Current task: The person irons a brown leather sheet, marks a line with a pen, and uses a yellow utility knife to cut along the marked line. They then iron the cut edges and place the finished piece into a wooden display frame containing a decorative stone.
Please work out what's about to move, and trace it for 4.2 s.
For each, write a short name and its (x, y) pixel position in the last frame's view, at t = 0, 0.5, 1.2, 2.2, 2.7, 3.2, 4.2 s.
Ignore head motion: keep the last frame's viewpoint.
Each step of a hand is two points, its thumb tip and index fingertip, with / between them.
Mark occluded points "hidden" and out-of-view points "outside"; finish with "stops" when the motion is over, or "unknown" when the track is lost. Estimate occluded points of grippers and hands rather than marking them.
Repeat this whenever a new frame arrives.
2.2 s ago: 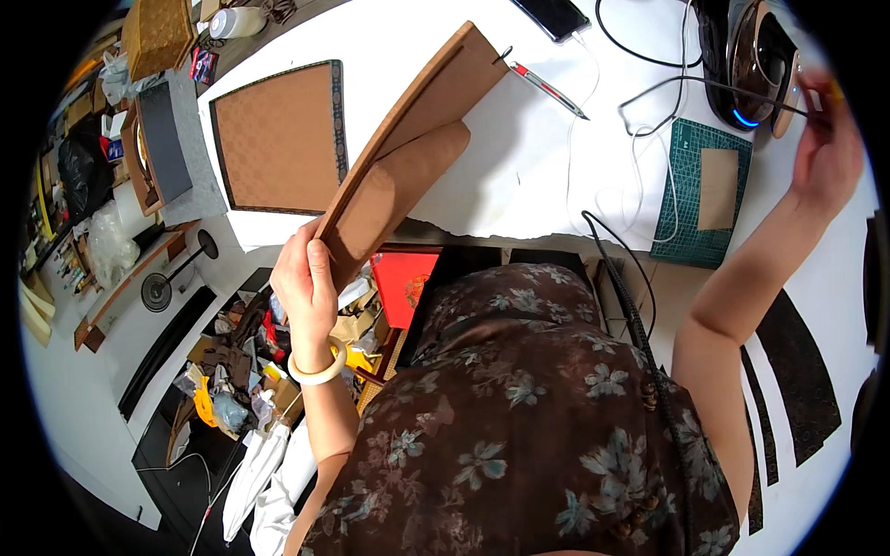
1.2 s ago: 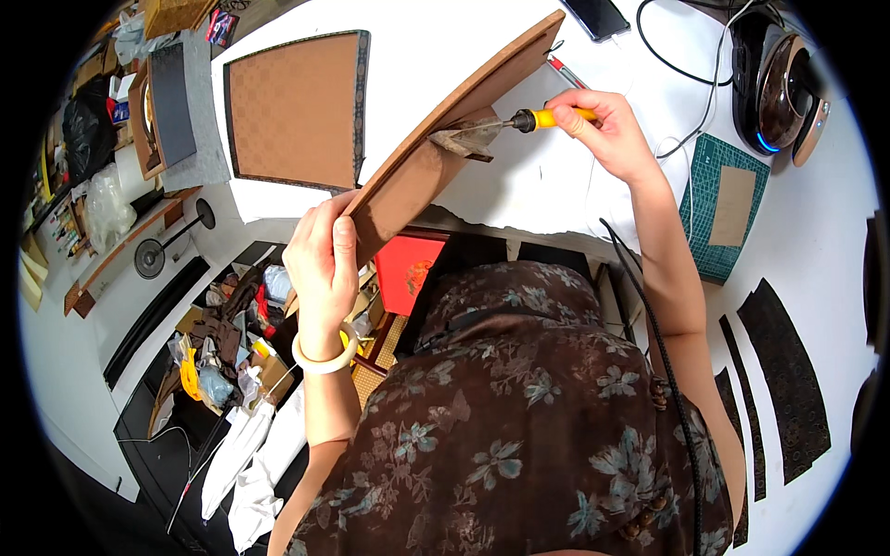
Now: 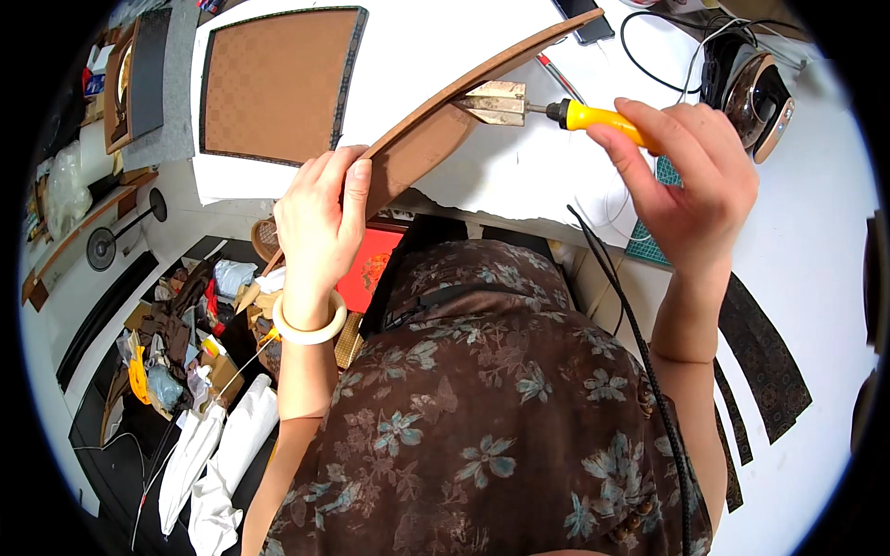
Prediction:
brown covered panel with folded flap: (424, 132) (429, 129) (437, 116) (442, 108) (442, 108) (440, 110) (431, 103)
yellow-handled mini iron: (559, 113) (560, 101) (550, 100) (556, 129) (548, 102) (544, 96) (560, 79)
left hand: (362, 160)/(361, 157) (369, 158)/(365, 155) (368, 151)/(364, 149) (386, 73)/(395, 72) (402, 69)/(401, 70) (395, 78)/(398, 80) (383, 72)/(367, 102)
right hand: (604, 134)/(628, 108) (609, 113)/(628, 87) (596, 105)/(611, 82) (579, 161)/(610, 141) (577, 126)/(603, 99) (577, 121)/(607, 93) (595, 102)/(618, 84)

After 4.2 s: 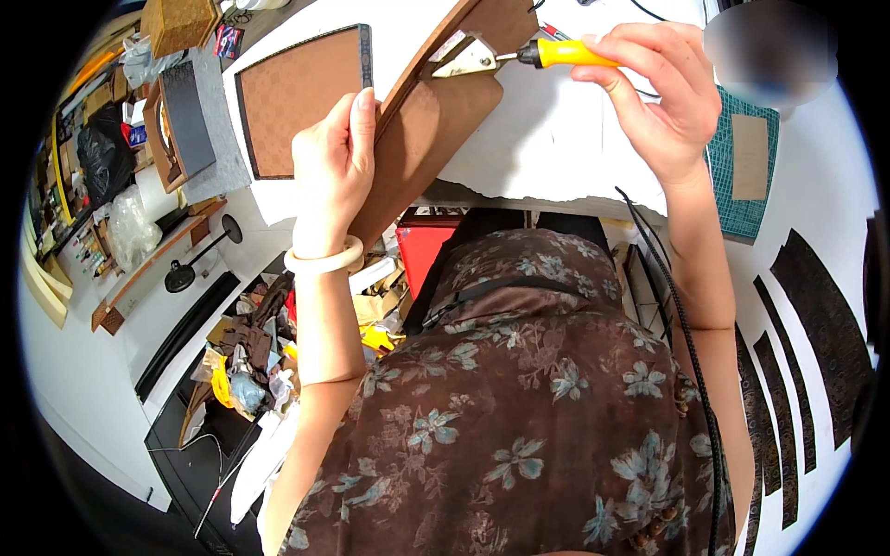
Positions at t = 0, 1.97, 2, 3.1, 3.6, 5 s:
brown covered panel with folded flap: (431, 108) (407, 107) (408, 107) (396, 102) stops
yellow-handled mini iron: (531, 54) (507, 82) (507, 83) (487, 75) (484, 73) (486, 88)
left hand: (368, 94)/(367, 122) (386, 51)/(381, 30) (376, 58)/(367, 35) unknown
right hand: (582, 69)/(591, 42) (524, 99)/(528, 83) (524, 99)/(527, 82) (510, 89)/(501, 65) (507, 86)/(499, 64) (508, 102)/(507, 82)

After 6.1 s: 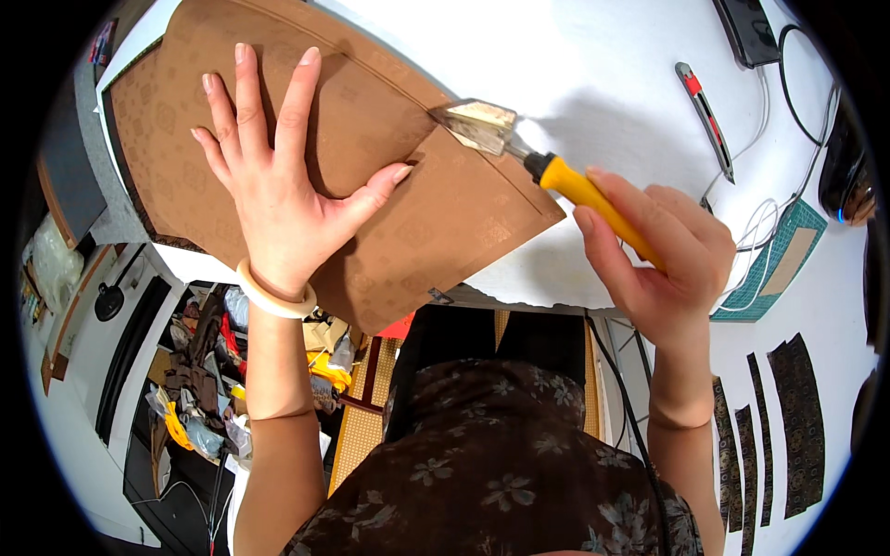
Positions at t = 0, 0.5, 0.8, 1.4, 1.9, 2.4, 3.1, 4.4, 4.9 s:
yellow-handled mini iron: (542, 168) (543, 170) (547, 176) (550, 164) (552, 169) (554, 173) (522, 124) (552, 152) (536, 163)

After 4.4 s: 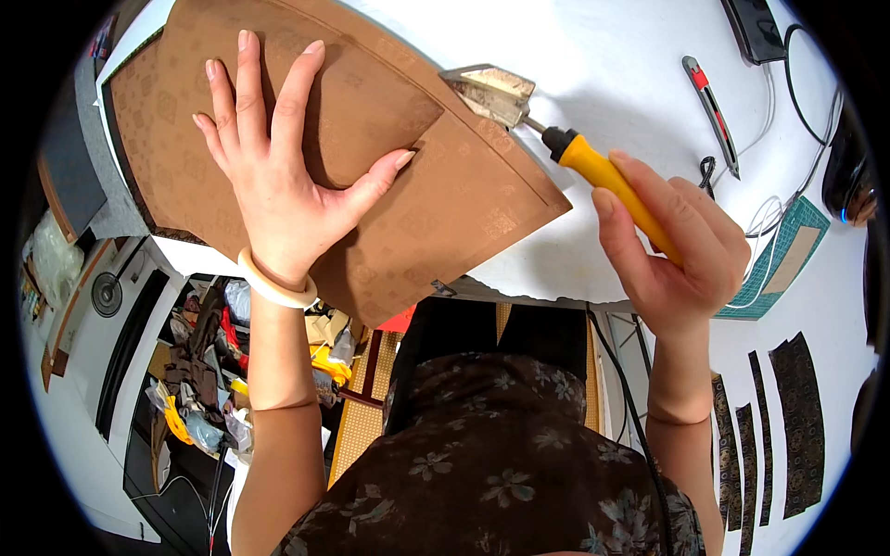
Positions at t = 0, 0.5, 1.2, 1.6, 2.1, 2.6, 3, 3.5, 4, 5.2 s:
yellow-handled mini iron: (560, 143) (545, 154) (518, 76) (525, 124) (508, 104) (518, 118) (524, 126) (515, 118) (523, 130) (510, 110)
right hand: (601, 194)/(614, 149) (586, 204)/(603, 166) (575, 131)/(585, 80) (579, 173)/(587, 120) (565, 152)/(571, 98) (574, 165)/(580, 113) (576, 175)/(580, 123) (576, 168)/(575, 117) (578, 180)/(581, 129) (567, 158)/(571, 104)

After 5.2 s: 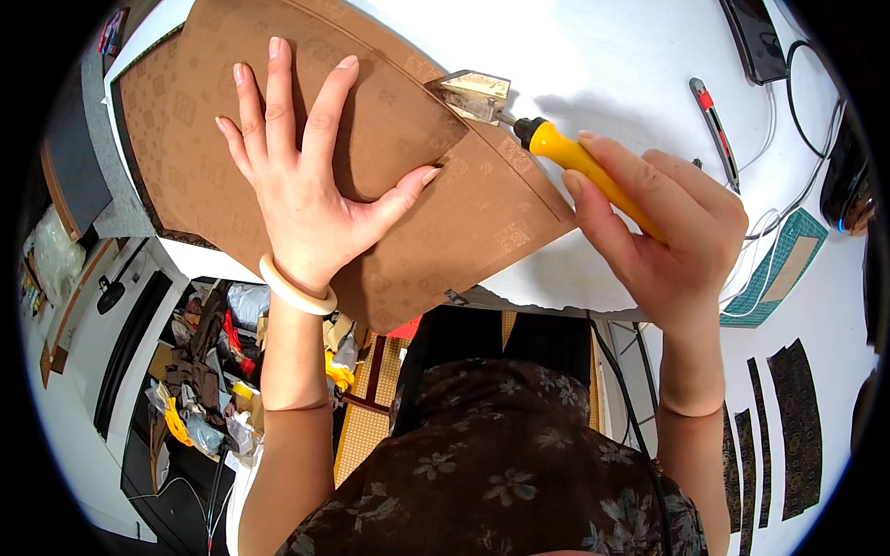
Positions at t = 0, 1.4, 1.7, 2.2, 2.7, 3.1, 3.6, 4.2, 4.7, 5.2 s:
brown covered panel with folded flap: (355, 150) (355, 150) (355, 150) (355, 150) (355, 150) (355, 150) (314, 162) (335, 125) (245, 153) (271, 78)
yellow-handled mini iron: (530, 133) (586, 166) (623, 183) (647, 189) (778, 229) hidden hidden hidden hidden hidden
brown panel with dark border: (167, 142) (167, 142) (167, 142) (167, 142) (167, 142) (167, 142) (167, 142) (167, 142) (167, 142) (157, 166)
right hand: (581, 179)/(588, 130) (622, 210)/(639, 174) (645, 225)/(664, 196) (671, 234)/(686, 208) (780, 278)/(785, 256) unknown

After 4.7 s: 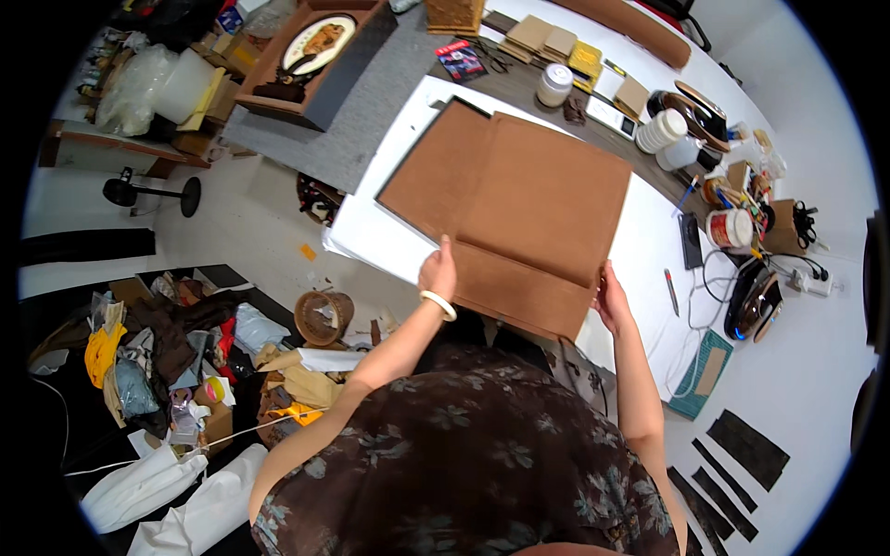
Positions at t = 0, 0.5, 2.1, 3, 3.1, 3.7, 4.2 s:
brown covered panel with folded flap: (540, 222) (524, 200) (524, 209) (636, 254) stops
brown panel with dark border: (438, 170) (425, 168) (443, 170) (567, 235) stops
left hand: (445, 237)/(450, 267) (435, 200)/(429, 213) (413, 177)/(407, 182) (511, 230)/(506, 225) (497, 223)/(494, 216) (255, 82)/(246, 79) (274, 73)/(277, 71)
right hand: (606, 261)/(586, 265) (565, 242)/(558, 251) (584, 252)/(574, 272) (627, 312)/(631, 314) (614, 321)/(615, 325) (336, 171)/(330, 136) (342, 88)/(365, 83)

